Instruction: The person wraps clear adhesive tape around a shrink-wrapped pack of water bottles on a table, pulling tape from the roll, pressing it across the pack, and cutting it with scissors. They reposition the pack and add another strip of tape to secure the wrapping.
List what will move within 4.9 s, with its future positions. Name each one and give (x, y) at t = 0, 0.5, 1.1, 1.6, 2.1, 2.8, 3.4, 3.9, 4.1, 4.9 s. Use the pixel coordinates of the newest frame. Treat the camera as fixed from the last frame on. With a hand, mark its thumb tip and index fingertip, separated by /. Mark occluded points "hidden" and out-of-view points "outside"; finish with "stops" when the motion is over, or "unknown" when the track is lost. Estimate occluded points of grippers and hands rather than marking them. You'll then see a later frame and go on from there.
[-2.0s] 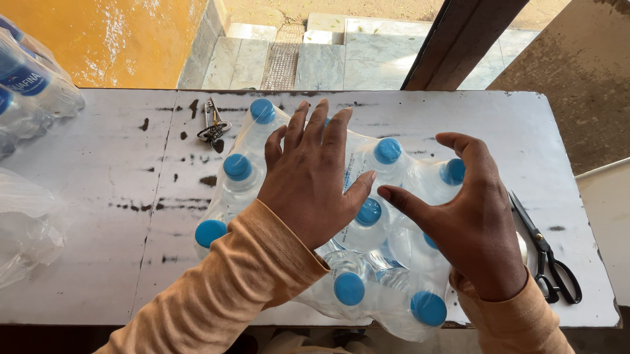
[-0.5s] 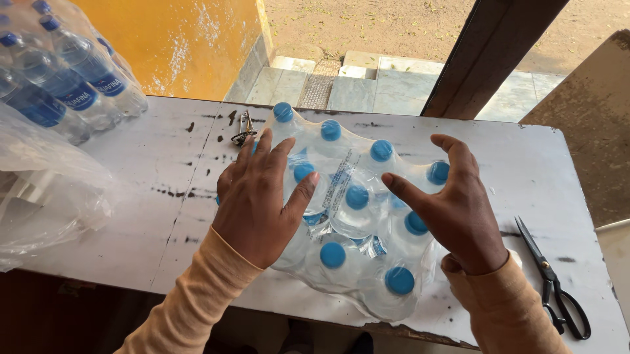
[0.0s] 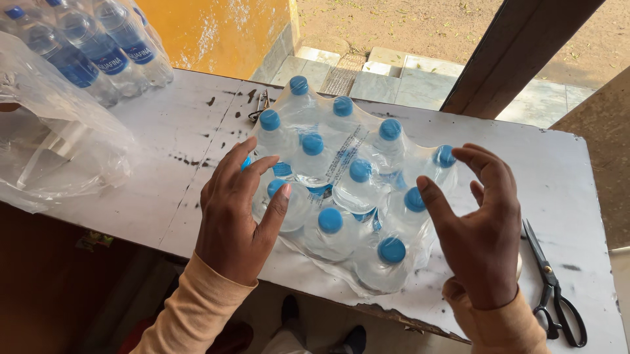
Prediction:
shrink-wrapped pack of bottles with light blue caps: (345, 187) (345, 187) (345, 187) (341, 186) (322, 189) (334, 194) (334, 194) (334, 194) (337, 189) (338, 194)
left hand: (287, 192)/(273, 159) (272, 157)/(263, 131) (275, 203)/(241, 112) (282, 180)/(264, 114) (246, 208)/(226, 161) (343, 297)/(327, 251) (316, 188)/(311, 177) (394, 107)/(377, 103) (409, 112)/(400, 125) (409, 132)/(419, 137)
right hand: (421, 185)/(455, 156) (361, 260)/(383, 254) (308, 253)/(396, 265) (322, 248)/(429, 249) (319, 268)/(420, 263) outside/(469, 345) (316, 310)/(339, 299) (313, 277)/(349, 292) (341, 263)/(351, 269) (342, 253)/(354, 228)

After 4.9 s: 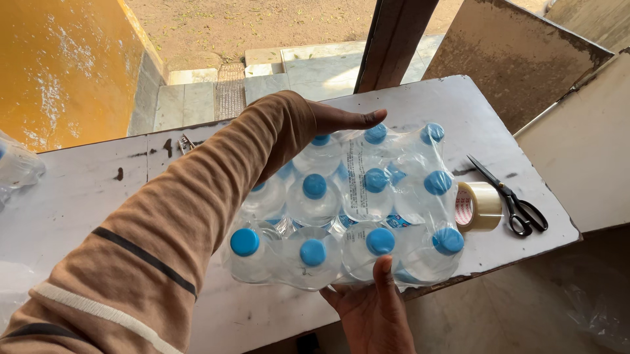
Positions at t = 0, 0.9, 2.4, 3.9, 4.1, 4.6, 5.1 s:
left hand: (380, 120)/(369, 121) (296, 222)/(277, 211) (383, 309)/(379, 317) (474, 239)/(445, 206) (485, 240)/(450, 201) (499, 222)/(464, 194) (507, 232)/(464, 186)
right hand: (389, 259)/(365, 229) (399, 252)/(401, 226) (455, 260)/(469, 246) (484, 227)/(491, 196) (486, 219)/(489, 190) (487, 203)/(481, 197) (487, 199)/(483, 196)

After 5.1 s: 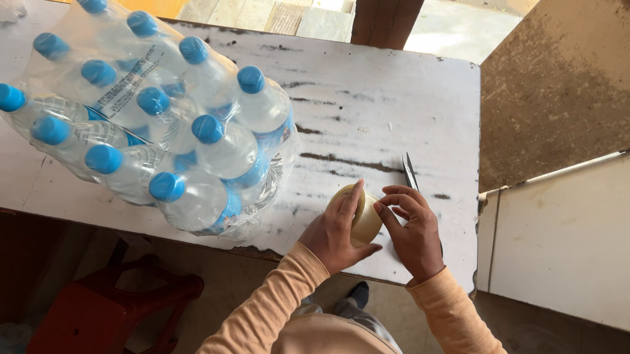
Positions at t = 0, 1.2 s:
roll of clear adhesive tape: (356, 213) (336, 190)
left hand: (377, 248)/(359, 181) (352, 199)/(341, 172)
right hand: (379, 206)/(380, 202) (354, 186)/(354, 181)

